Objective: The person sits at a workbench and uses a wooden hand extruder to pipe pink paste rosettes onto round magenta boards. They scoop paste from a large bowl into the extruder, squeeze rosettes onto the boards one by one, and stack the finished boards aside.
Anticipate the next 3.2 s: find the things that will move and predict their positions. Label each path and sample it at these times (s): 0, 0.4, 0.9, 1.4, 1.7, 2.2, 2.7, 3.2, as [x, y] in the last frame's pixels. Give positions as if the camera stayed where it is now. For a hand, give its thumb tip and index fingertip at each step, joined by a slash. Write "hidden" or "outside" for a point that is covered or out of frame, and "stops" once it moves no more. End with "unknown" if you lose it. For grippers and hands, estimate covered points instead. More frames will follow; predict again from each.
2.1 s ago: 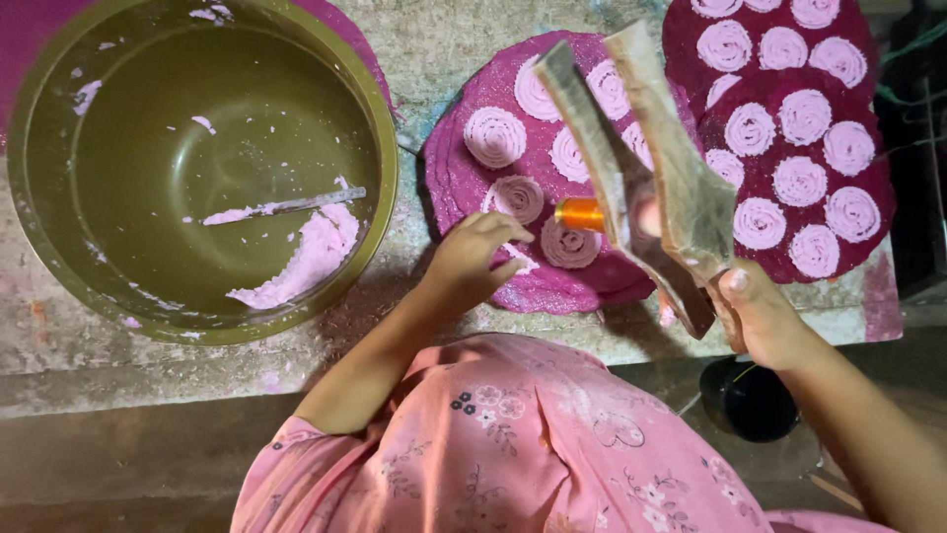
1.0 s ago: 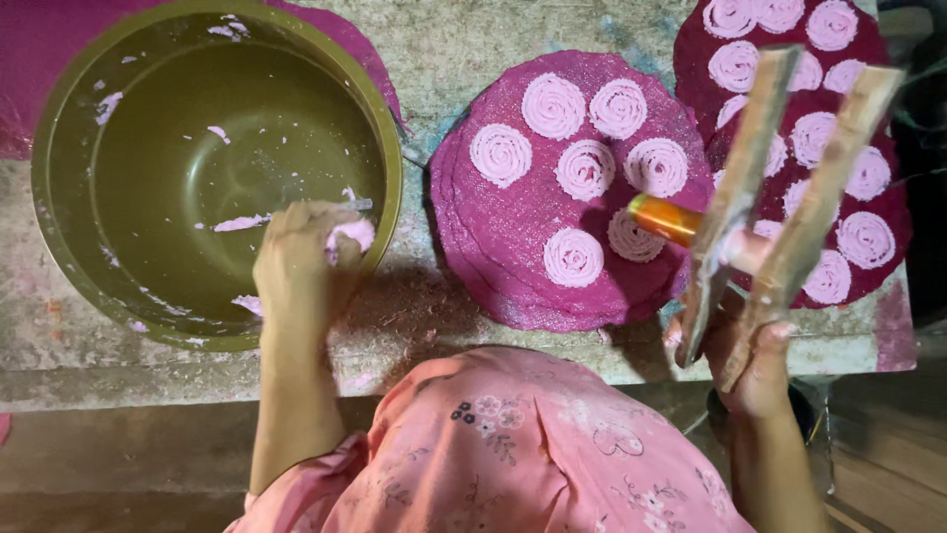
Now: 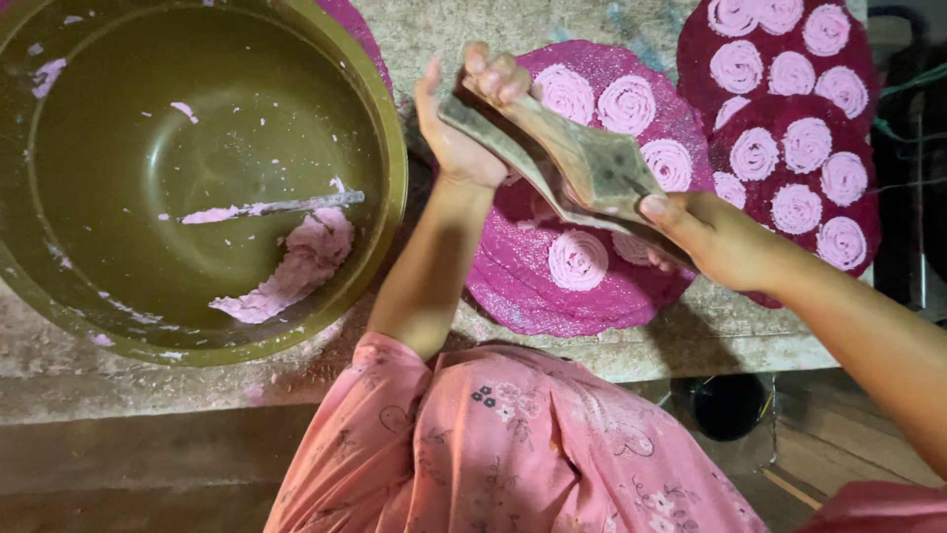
wooden hand extruder: [584, 181] [598, 179] [601, 182] [594, 195] [557, 154] [615, 159] [615, 159] [677, 172]
left hand: [427, 61]/[469, 74] [432, 56]/[480, 69] [441, 56]/[491, 68] [442, 76]/[488, 91] [410, 20]/[458, 42] [484, 30]/[529, 50] [562, 181]/[576, 149] [504, 163]/[509, 152]
right hand: [650, 201]/[650, 255] [676, 201]/[675, 261] [676, 199]/[681, 266] [673, 216]/[676, 282] [626, 182]/[629, 236] [688, 192]/[669, 230] [669, 195]/[655, 235] [705, 247]/[641, 238]

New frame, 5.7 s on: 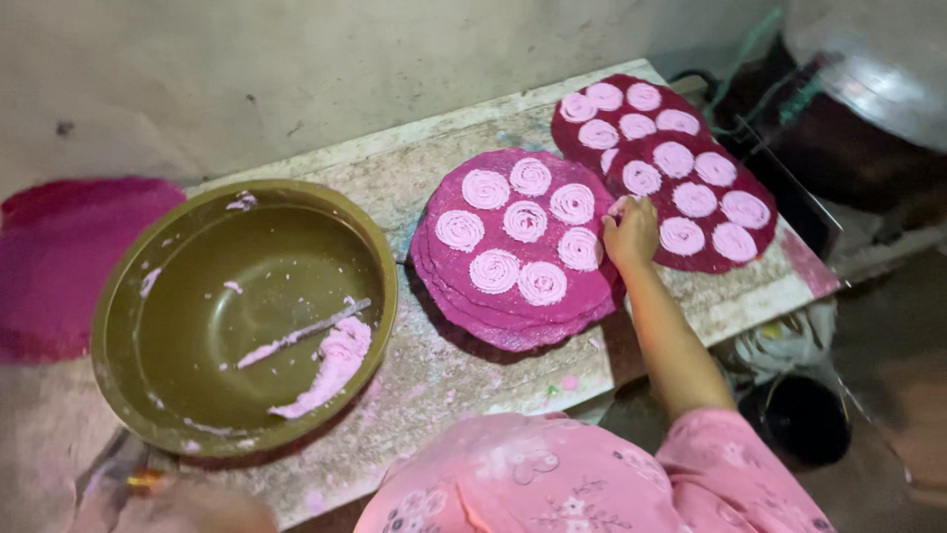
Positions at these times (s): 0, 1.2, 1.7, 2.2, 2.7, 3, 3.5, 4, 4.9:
wooden hand extruder: hidden hidden hidden hidden [32, 520] [32, 520] [36, 502] [139, 366] [211, 390]
round magenta board with rosettes: [521, 237] [498, 268] [679, 270] [672, 270] [661, 277] stops
right hand: [598, 209]/[611, 206] [575, 236]/[568, 218] [767, 305]/[770, 286] [714, 331]/[718, 321] [433, 308]/[420, 297] [289, 408]/[261, 405] [389, 385]/[378, 378] [358, 383]/[351, 325] [478, 351]/[472, 335]

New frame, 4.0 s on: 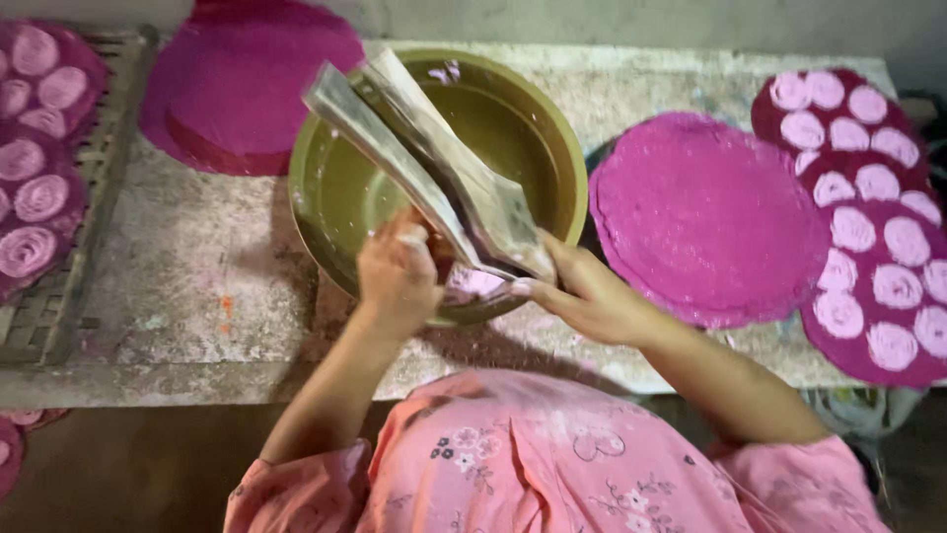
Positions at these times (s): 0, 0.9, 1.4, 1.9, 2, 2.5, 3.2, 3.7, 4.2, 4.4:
wooden hand extruder: [459, 207] [422, 254] [474, 222] [354, 185] [338, 195] [347, 212] [338, 209] [330, 203] [344, 199] [385, 221]
thin metal knife: [465, 233] [465, 233] [465, 233] [465, 233] [464, 244] [486, 280] [516, 329] [523, 344] [529, 346] [538, 306]
left hand: [433, 245]/[427, 215] [403, 269]/[423, 264] [475, 275]/[475, 236] [408, 241]/[402, 227] [395, 243]/[389, 232] [417, 262]/[398, 239] [414, 258]/[384, 223] [412, 248]/[376, 216] [413, 236]/[381, 206] [430, 245]/[413, 216]
right hand: [521, 297]/[520, 240] [639, 308]/[642, 290] [599, 270]/[563, 206] [529, 283]/[492, 252] [516, 300]/[481, 271] [491, 255]/[488, 248] [556, 348]/[557, 346] [600, 375]/[597, 376] [583, 364]/[581, 367] [590, 335]/[575, 324]

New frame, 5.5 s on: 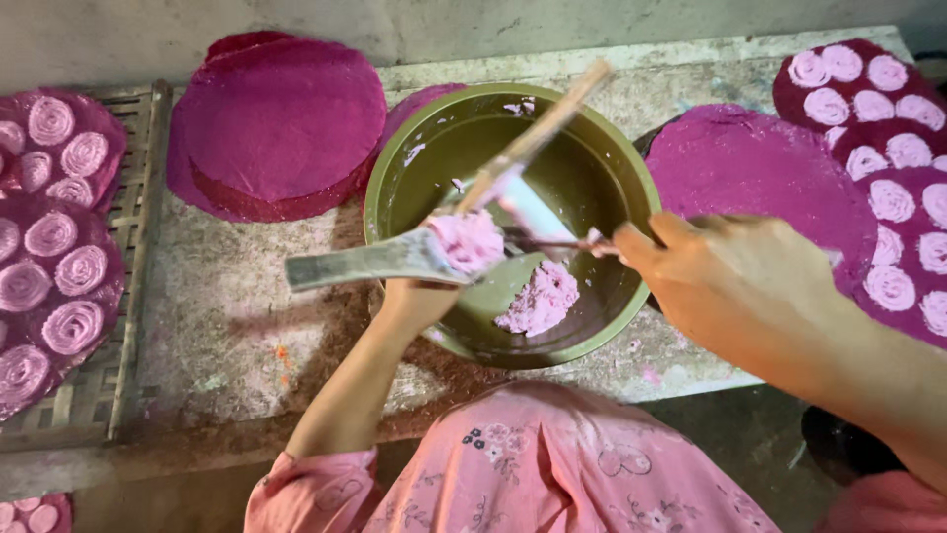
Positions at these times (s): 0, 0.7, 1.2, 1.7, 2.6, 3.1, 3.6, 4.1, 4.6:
wooden hand extruder: [466, 230] [496, 236] [495, 244] [443, 184] [548, 240] [665, 335] [761, 240] [797, 231] [775, 281]
thin metal knife: [570, 246] [553, 247] [532, 264] [505, 273] [512, 250] [517, 233] stops
left hand: [478, 249]/[472, 232] [498, 257]/[492, 236] [501, 261]/[496, 222] [462, 204]/[454, 176] [506, 297]/[520, 261] [638, 364]/[634, 321] [734, 278]/[730, 234] [587, 224]/[584, 194] [643, 225]/[723, 149]
right hand: [673, 267]/[653, 244] [635, 278]/[615, 250] [577, 279]/[566, 262] [544, 300]/[534, 265] [609, 229]/[576, 163] [757, 376]/[799, 345] [903, 312]/[791, 249] [844, 273]/[768, 286] [882, 306]/[800, 336]

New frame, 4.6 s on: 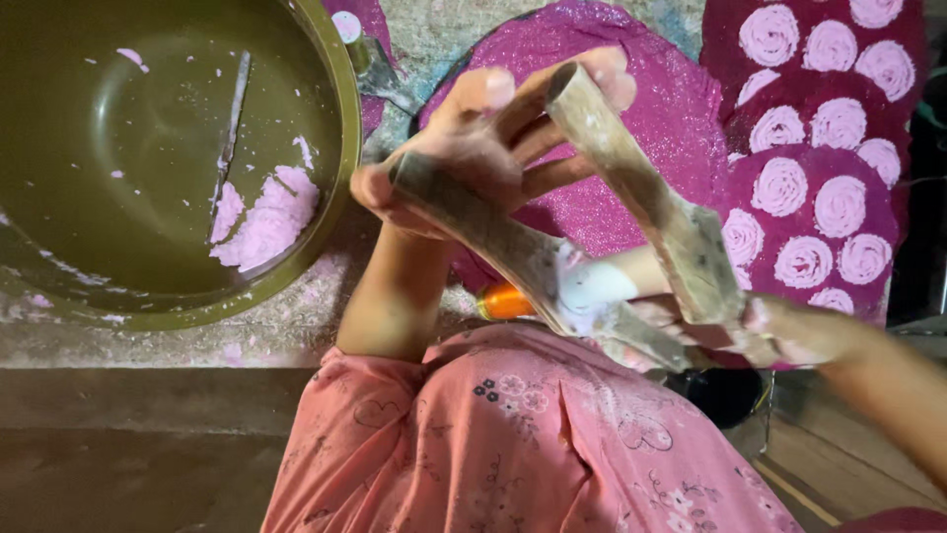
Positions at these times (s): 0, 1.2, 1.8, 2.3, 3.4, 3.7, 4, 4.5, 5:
wooden hand extruder: [614, 269] [598, 201] [571, 212] [565, 206] [616, 253] [626, 290] [631, 235] [699, 227] [742, 240]
left hand: [370, 180]/[501, 77] [425, 79]/[478, 51] [385, 81]/[427, 75] [375, 57]/[421, 46] [475, 121]/[529, 117] [497, 256]/[524, 231] [536, 259]/[545, 232] [538, 215]/[552, 195] [517, 218]/[535, 211]
right hand: [749, 311]/[670, 313] [756, 256]/[743, 289] [736, 270]/[695, 297] [690, 259]/[655, 293] [730, 317]/[671, 323] [749, 353]/[675, 344] [729, 307]/[662, 313] [758, 313]/[672, 270] [788, 337]/[692, 281]

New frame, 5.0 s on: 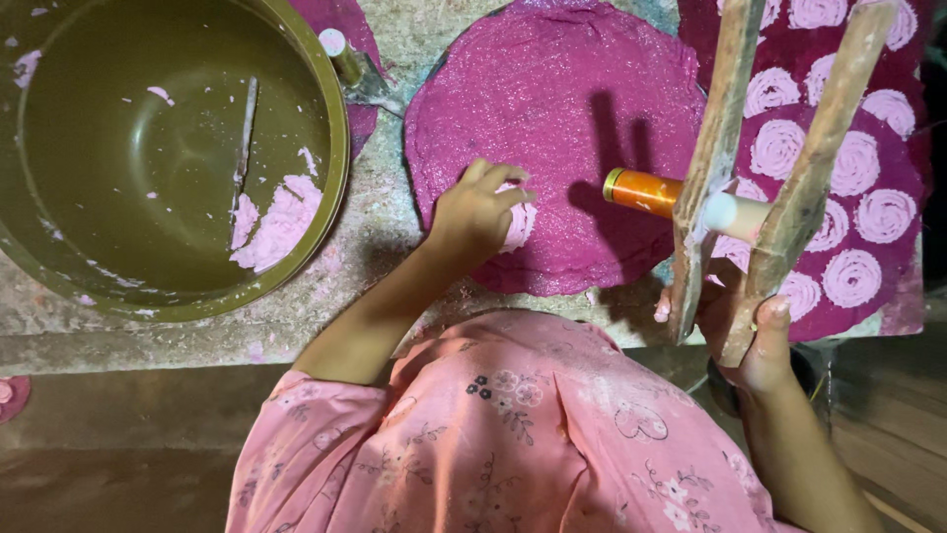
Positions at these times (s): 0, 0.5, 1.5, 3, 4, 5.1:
wooden hand extruder: [732, 212] [591, 205] [530, 98] [663, 68] [544, 87] [503, 32]
left hand: [511, 214]/[528, 205] [404, 49]/[527, 14] outside [479, 162]/[503, 157] outside outside
right hand: [787, 305]/[691, 260] [694, 226]/[630, 243] [643, 110]/[648, 183] [730, 131]/[672, 133] [648, 107]/[635, 171] [608, 68]/[617, 124]

